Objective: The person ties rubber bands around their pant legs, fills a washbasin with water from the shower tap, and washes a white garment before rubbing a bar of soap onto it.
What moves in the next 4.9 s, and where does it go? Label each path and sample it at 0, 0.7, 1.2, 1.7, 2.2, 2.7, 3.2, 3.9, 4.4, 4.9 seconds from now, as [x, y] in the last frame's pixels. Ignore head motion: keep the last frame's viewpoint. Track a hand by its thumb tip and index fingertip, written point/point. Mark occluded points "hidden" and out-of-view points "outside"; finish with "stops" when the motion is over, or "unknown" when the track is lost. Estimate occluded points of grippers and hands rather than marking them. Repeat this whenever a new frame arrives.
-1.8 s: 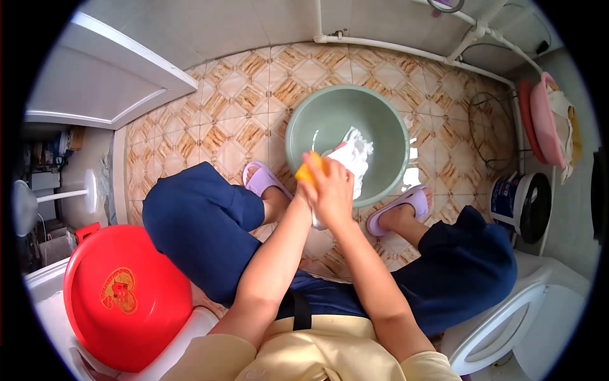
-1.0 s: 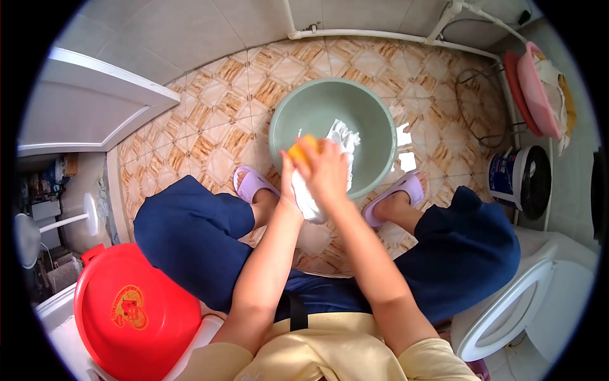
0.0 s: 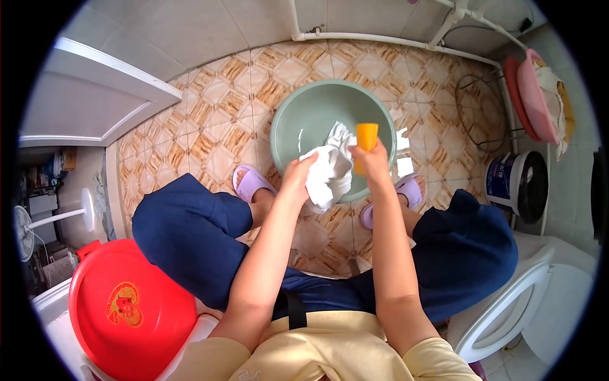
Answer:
orange soap bar: [365, 146] [355, 148] [325, 142] [313, 151] [342, 141] [309, 162] [351, 176] [335, 170] [314, 152] [328, 162]
white garment: [329, 170] [324, 157] [338, 132] [343, 150] [328, 158] [344, 152] [328, 154] [320, 152] [342, 144] [347, 148]
left hand: [320, 156]/[324, 153] [306, 128]/[328, 127] [309, 138]/[326, 125] [299, 149]/[324, 137] [294, 149]/[339, 144] [289, 150]/[327, 140] [305, 143]/[314, 136] [309, 152]/[316, 140] [305, 152]/[322, 144] [318, 161]/[326, 157]
right hand: [349, 150]/[354, 140] [347, 150]/[336, 134] [319, 140]/[343, 119] [293, 165]/[305, 136] [318, 151]/[339, 121] [294, 171]/[305, 134] [342, 162]/[346, 163] [329, 164]/[327, 149] [302, 165]/[314, 135] [316, 148]/[327, 136]

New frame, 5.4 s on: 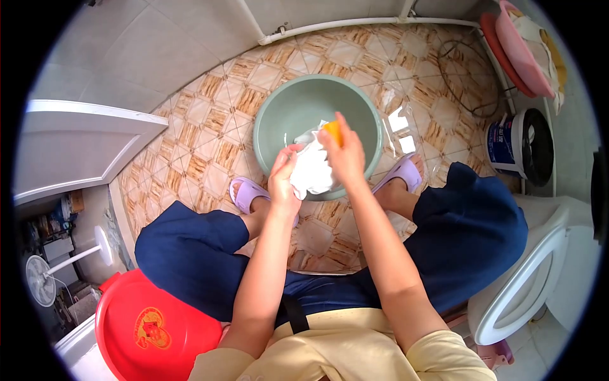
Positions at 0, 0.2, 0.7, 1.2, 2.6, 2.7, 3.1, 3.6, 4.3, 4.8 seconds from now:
orange soap bar: [332, 134] [269, 165] [299, 142] [319, 160] [275, 154] [316, 125] [281, 172] [281, 162] [304, 153] [353, 136]
white garment: [312, 165] [320, 150] [307, 176] [284, 153] [329, 158] [312, 174] [310, 152] [320, 157] [340, 152] [315, 166]
left hand: [290, 154]/[300, 144] [272, 153]/[288, 147] [290, 154]/[305, 148] [254, 136]/[272, 127] [288, 159]/[305, 149] [296, 157]/[310, 150] [287, 159]/[298, 146] [281, 160]/[307, 147] [301, 163]/[314, 154] [291, 148]/[307, 144]
right hand: [318, 135]/[331, 121] [267, 168]/[278, 137] [288, 150]/[293, 130] [304, 155]/[306, 126] [266, 168]/[294, 142] [301, 134]/[323, 129] [275, 171]/[304, 150] [274, 164]/[303, 149] [292, 161]/[321, 149] [341, 132]/[347, 136]

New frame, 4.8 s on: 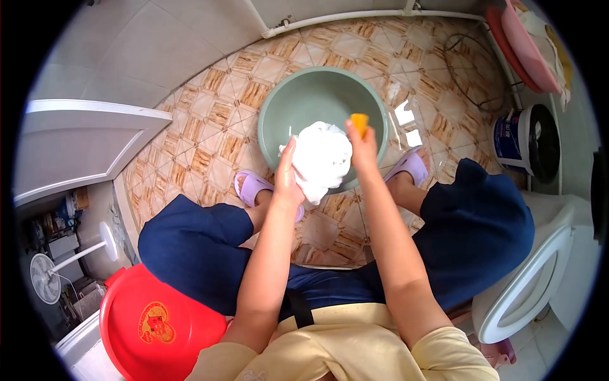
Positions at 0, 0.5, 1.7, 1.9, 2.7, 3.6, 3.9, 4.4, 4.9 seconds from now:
orange soap bar: [359, 129] [306, 129] [337, 159] [336, 154] [335, 154] [372, 134] [316, 155] [294, 148] [316, 140]
white garment: [321, 159] [314, 171] [289, 103] [292, 93] [299, 99] [322, 138] [307, 154] [314, 133] [321, 134]
left hand: [296, 141]/[312, 136] [293, 149]/[308, 143] [215, 70]/[238, 51] [209, 62]/[239, 40] [236, 83]/[263, 65] [278, 149]/[305, 147] [289, 136]/[320, 131] [292, 146]/[310, 133] [289, 141]/[309, 129]
right hand: [347, 124]/[353, 128] [294, 139]/[318, 124] [330, 158]/[325, 144] [321, 155]/[327, 139] [323, 152]/[338, 138] [358, 133]/[346, 113] [321, 161]/[317, 141] [290, 152]/[314, 132] [297, 150]/[323, 133]

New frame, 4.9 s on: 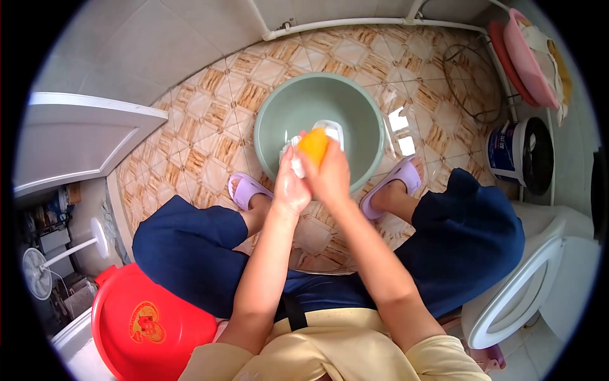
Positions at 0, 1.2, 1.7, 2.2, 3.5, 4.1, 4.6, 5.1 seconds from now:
orange soap bar: [314, 148] [354, 149] [286, 164] [340, 148] [355, 144] [308, 143] [329, 174] [276, 188]
white garment: [319, 142] [306, 161] [312, 148] [302, 160] [311, 152] [296, 155] [306, 156] [308, 155]
left hand: [287, 148]/[307, 136] [280, 148]/[302, 136] [284, 149]/[302, 134] [280, 142]/[297, 139] [295, 146]/[302, 145] [299, 155]/[317, 143] [302, 159]/[310, 160] [271, 164]/[293, 155]
right hand: [295, 157]/[321, 141] [353, 135]/[345, 135] [289, 167]/[300, 138] [360, 124]/[332, 119] [360, 125]/[356, 119] [300, 153]/[309, 129] [329, 149]/[319, 154] [286, 198]/[279, 169]

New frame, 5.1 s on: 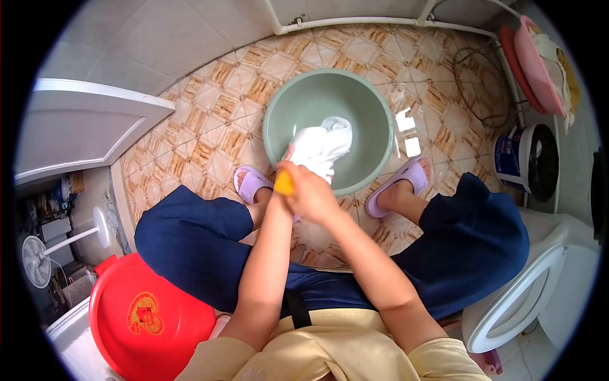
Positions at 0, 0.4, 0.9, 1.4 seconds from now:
orange soap bar: [285, 182] [344, 133] [349, 173] [393, 156]
white garment: [318, 150] [323, 166] [306, 139] [347, 142]
left hand: [280, 158]/[303, 149] [316, 161]/[323, 153] [264, 116]/[305, 101] [308, 148]/[305, 138]
right hand: [293, 192]/[288, 162] [330, 133]/[352, 124] [348, 163]/[339, 152] [393, 148]/[379, 123]

